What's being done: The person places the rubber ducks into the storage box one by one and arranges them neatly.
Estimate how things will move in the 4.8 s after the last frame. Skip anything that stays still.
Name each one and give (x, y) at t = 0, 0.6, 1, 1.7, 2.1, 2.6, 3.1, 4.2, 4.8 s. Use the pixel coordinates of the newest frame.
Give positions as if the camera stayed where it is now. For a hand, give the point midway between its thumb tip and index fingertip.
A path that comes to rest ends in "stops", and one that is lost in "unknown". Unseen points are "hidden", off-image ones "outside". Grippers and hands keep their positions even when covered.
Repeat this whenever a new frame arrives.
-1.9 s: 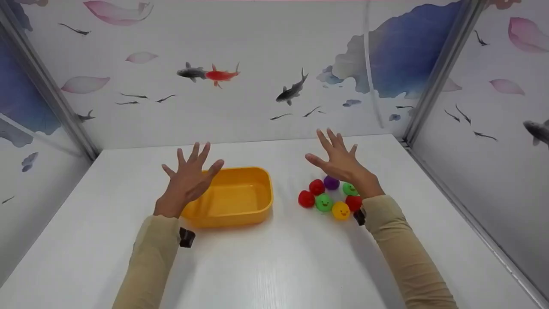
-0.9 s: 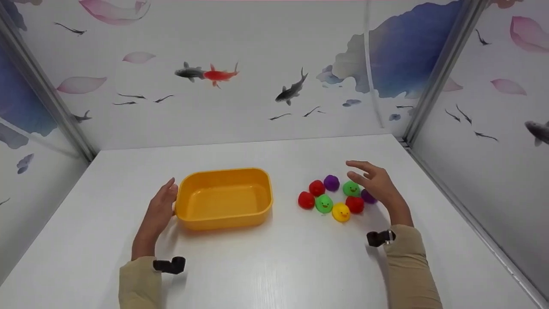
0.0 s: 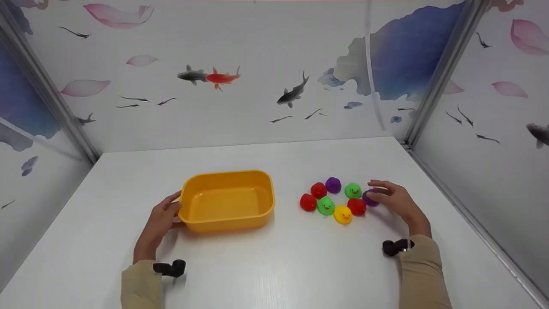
purple rubber duck: (371, 198) (370, 197) (368, 190) (340, 181) (320, 182) (297, 182) (277, 173) (232, 178) (209, 190)
right hand: (370, 189) (373, 192) (370, 187) (344, 178) (324, 180) (299, 180) (279, 171) (233, 177) (214, 188)

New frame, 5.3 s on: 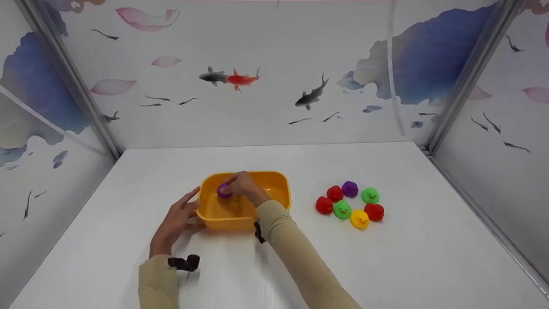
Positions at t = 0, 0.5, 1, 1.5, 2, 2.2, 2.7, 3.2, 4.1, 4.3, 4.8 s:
right hand: (228, 190) (227, 192) (225, 193) (229, 190) (249, 186) (262, 188) (294, 179) (335, 166) (371, 184) (373, 189) (373, 194)

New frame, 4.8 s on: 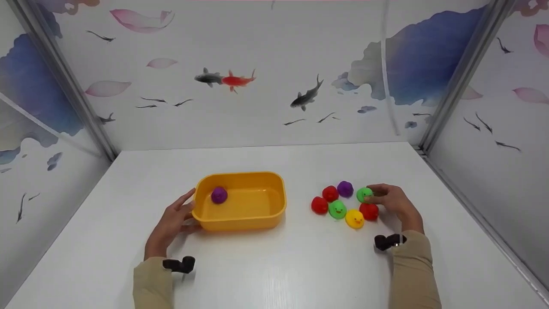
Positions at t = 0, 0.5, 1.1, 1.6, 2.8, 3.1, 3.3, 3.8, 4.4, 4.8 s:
green rubber duck: (365, 195) (365, 193) (352, 176) (319, 177) (264, 179) (251, 178) (243, 181) (236, 188) (235, 192) (235, 194)
right hand: (368, 193) (368, 190) (353, 175) (322, 176) (266, 179) (254, 178) (246, 181) (240, 186) (238, 191) (239, 192)

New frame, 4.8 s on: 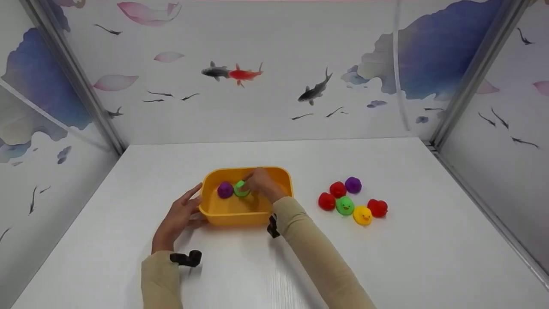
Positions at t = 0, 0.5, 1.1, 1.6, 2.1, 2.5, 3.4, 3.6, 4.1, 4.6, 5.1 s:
purple rubber duck: (353, 185) (353, 185) (353, 185) (353, 185) (353, 185) (353, 185) (352, 185) (352, 187) (350, 177) (336, 171) (314, 174)
right hand: (246, 187) (253, 178) (288, 176) (321, 168) (355, 167) (361, 177) (359, 184) (358, 184) (353, 174) (340, 168) (318, 172)

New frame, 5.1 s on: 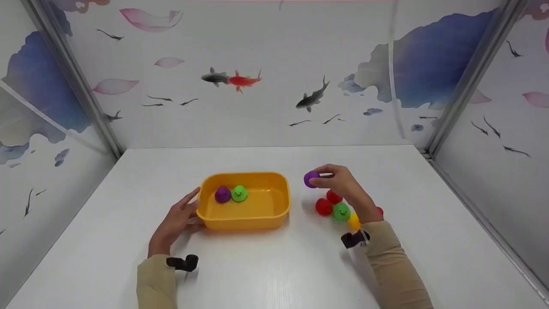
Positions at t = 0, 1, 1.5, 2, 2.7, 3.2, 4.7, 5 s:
purple rubber duck: (311, 179) (266, 180) (258, 185) (257, 192) stops
right hand: (315, 178) (269, 179) (261, 184) (259, 190) (258, 192) (265, 186) (337, 179) (339, 188)

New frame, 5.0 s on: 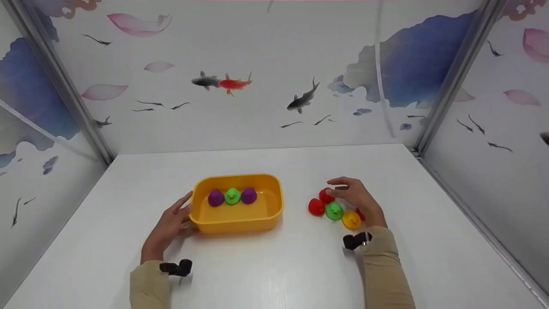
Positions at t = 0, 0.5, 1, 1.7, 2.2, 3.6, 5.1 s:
red rubber duck: (327, 196) (327, 196) (325, 189) (307, 174) (291, 177) (264, 193) (265, 195)
right hand: (331, 188) (330, 194) (329, 187) (313, 172) (295, 174) (267, 191) (301, 177)

